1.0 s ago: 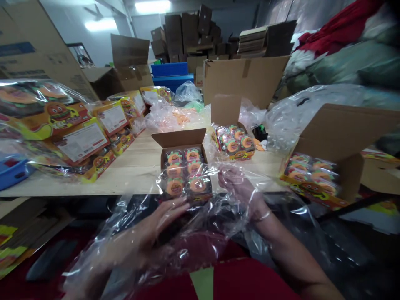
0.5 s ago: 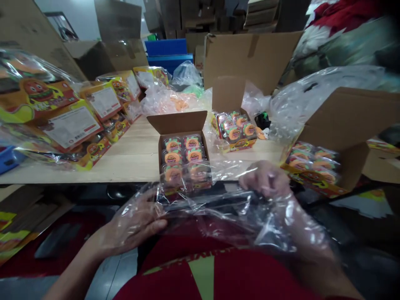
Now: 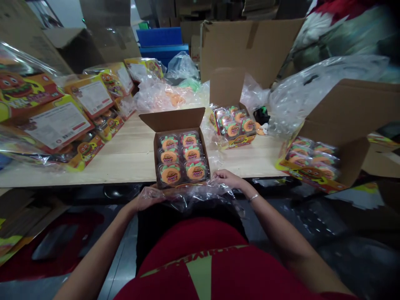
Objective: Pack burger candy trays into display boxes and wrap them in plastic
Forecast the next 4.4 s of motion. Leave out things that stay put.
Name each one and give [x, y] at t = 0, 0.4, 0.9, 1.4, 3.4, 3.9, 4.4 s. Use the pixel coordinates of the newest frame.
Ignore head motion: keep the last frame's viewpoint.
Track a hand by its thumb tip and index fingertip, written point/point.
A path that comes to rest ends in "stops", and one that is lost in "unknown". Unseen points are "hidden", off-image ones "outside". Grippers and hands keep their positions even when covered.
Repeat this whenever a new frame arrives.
burger candy display box: [180, 152] [180, 152] [180, 152] [180, 152] [175, 172] [174, 176] [174, 168]
clear plastic wrapping bag: [191, 195] [182, 203] [177, 206] [178, 185] [175, 173] [175, 175] [174, 167]
left hand: [163, 198]/[165, 191] [154, 198]/[155, 197] [142, 188]/[142, 187] [142, 169]/[142, 173] unknown
right hand: [213, 181]/[215, 183] [208, 191]/[210, 193] [209, 197]/[210, 196] [208, 165]/[209, 172] [202, 157]/[203, 164] [201, 151]/[202, 159] [195, 137]/[194, 144]

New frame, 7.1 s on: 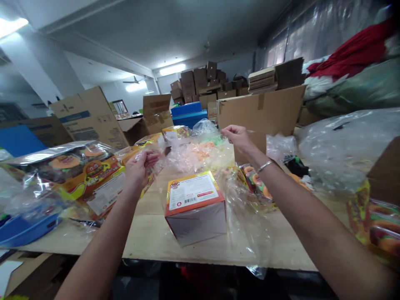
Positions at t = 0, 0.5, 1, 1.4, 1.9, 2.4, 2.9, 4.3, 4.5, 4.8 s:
clear plastic wrapping bag: [194, 188] [191, 203] [189, 203] [190, 202] [189, 196] [190, 195] [189, 197] [192, 186] [193, 189] [186, 188]
left hand: [148, 150]/[153, 153] [149, 150]/[153, 157] [146, 152]/[156, 164] [160, 165]/[163, 169] [155, 150]/[156, 158] [148, 149]/[148, 155] [140, 152]/[142, 157] [155, 145]/[154, 145] [161, 147]/[158, 147] [157, 144]/[157, 143]
right hand: [220, 131]/[222, 136] [152, 172]/[149, 156] [150, 161]/[149, 162] [159, 159]/[158, 163] [218, 120]/[218, 127] [275, 254]/[256, 235] [217, 168]/[218, 171] [221, 140]/[227, 144] [223, 150]/[229, 152] [198, 196]/[195, 189]

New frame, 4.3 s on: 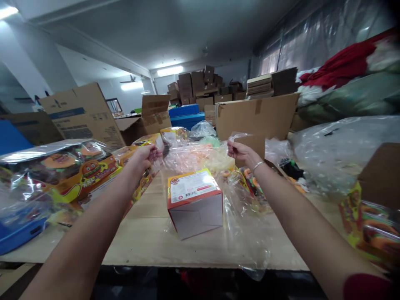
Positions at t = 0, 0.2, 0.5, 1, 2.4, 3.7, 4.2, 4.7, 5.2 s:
clear plastic wrapping bag: [195, 188] [195, 191] [189, 190] [190, 199] [191, 200] stops
left hand: [158, 146]/[156, 146] [163, 148]/[161, 148] [160, 145]/[160, 144] [156, 158]/[155, 164] [177, 231]/[182, 235] [147, 232]/[154, 221] [165, 217]/[165, 220] [157, 230]/[152, 224] [170, 224]/[173, 223]
right hand: [224, 142]/[231, 147] [226, 152]/[231, 155] [205, 198]/[202, 191] [188, 191]/[188, 190] [199, 184]/[198, 185] [188, 218]/[189, 221] stops

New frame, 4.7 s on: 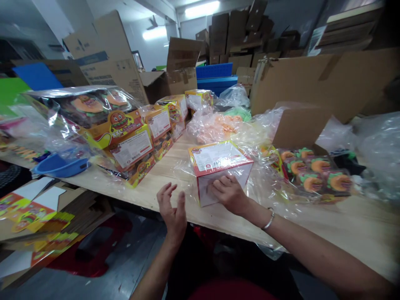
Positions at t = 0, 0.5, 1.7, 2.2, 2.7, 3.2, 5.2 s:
burger candy display box: [220, 172] [220, 172] [223, 170] [223, 167] [224, 167] [225, 163] hidden
clear plastic wrapping bag: [218, 172] [219, 172] [222, 169] [225, 165] [232, 166] [225, 163] hidden
left hand: [181, 191]/[176, 184] [194, 188]/[195, 187] [189, 185]/[181, 178] [237, 174]/[232, 163] [232, 170]/[230, 163] [257, 170]/[244, 156] unknown
right hand: [213, 188]/[212, 189] [212, 187]/[212, 189] [214, 185]/[214, 187] [220, 198]/[220, 198] [282, 161]/[279, 170] [253, 173]/[252, 182] [361, 158]/[361, 160]

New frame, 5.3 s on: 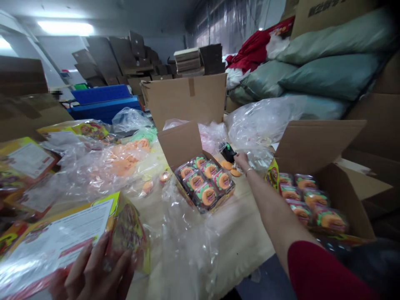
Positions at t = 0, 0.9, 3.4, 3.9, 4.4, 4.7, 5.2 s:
burger candy display box: hidden [64, 266] hidden [68, 292] [65, 296] outside [58, 298]
clear plastic wrapping bag: hidden [69, 265] hidden [68, 292] [65, 296] outside [58, 298]
right hand: [233, 153]/[235, 154] [133, 262]/[142, 261] unknown

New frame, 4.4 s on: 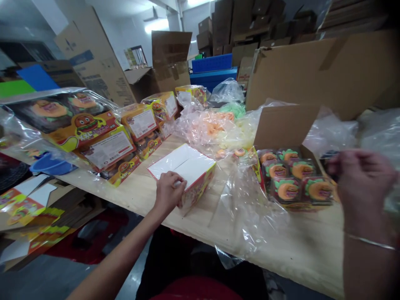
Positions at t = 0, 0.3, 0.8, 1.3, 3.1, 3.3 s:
burger candy display box: [184, 176] [183, 175] [181, 175] [181, 179] [172, 197] [172, 198]
clear plastic wrapping bag: [184, 176] [183, 175] [181, 175] [181, 179] [172, 197] [172, 198]
right hand: [343, 152]/[341, 157] [201, 179]/[202, 183] [185, 182]/[191, 182] [197, 164]/[199, 167] [158, 226]/[152, 195] [200, 188]/[201, 180]

